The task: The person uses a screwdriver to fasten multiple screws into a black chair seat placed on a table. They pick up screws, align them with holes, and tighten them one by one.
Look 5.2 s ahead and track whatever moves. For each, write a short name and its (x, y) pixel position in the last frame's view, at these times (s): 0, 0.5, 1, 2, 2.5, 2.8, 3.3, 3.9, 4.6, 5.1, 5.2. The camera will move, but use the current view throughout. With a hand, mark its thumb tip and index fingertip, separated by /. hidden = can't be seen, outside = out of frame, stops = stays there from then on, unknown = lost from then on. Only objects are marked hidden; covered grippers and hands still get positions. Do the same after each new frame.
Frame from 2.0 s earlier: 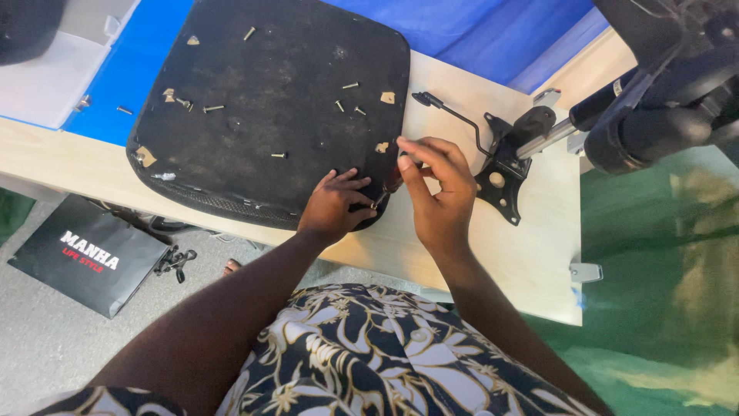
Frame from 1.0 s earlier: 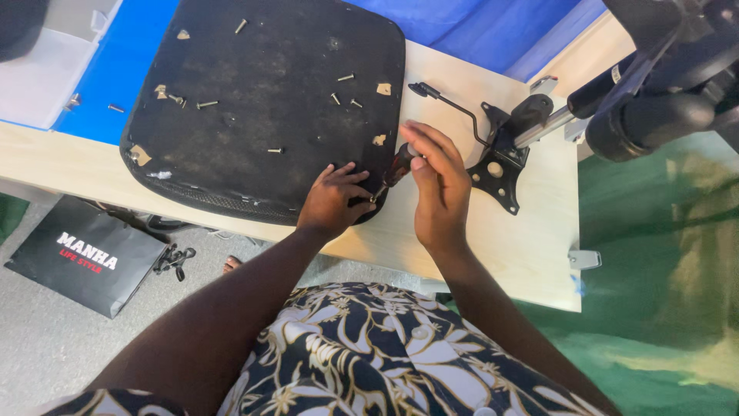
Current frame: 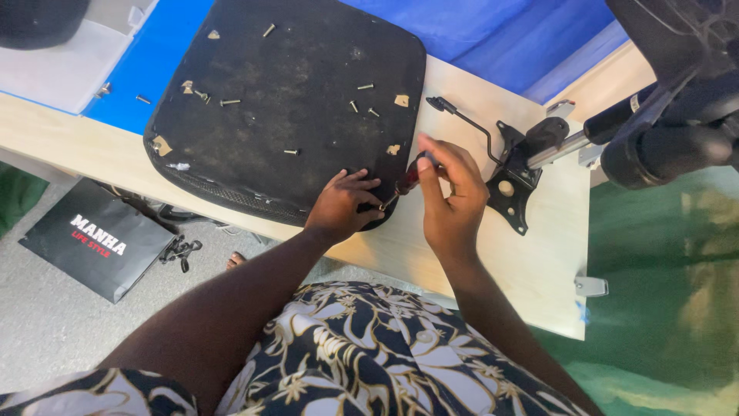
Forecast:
right hand: (423, 160)/(422, 137) (407, 166)/(413, 143) (415, 169)/(416, 142) (418, 166)/(418, 145) (416, 167)/(420, 142) (422, 166)/(421, 142) (420, 163)/(419, 140) (416, 166)/(417, 144) (430, 163)/(426, 138) (431, 162)/(426, 135) (419, 165)/(422, 142)

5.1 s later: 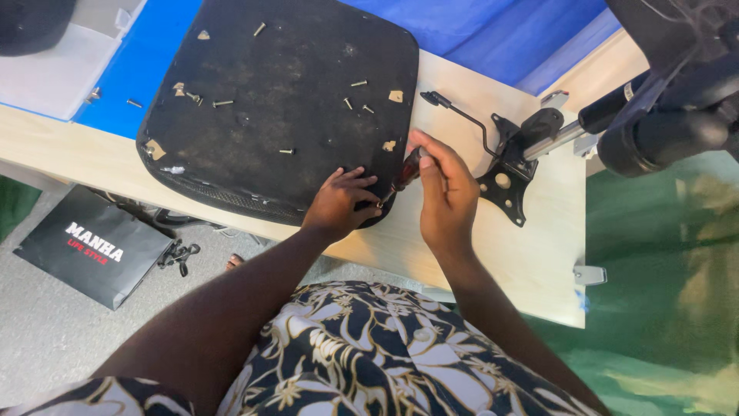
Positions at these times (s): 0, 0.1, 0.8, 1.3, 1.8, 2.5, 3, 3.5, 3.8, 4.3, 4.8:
right hand: (424, 158)/(418, 131) (412, 162)/(415, 138) (411, 166)/(412, 142) (421, 166)/(416, 145) (415, 169)/(416, 144) (422, 162)/(421, 138) (424, 163)/(423, 138) (419, 161)/(421, 133) (425, 170)/(419, 143) stops

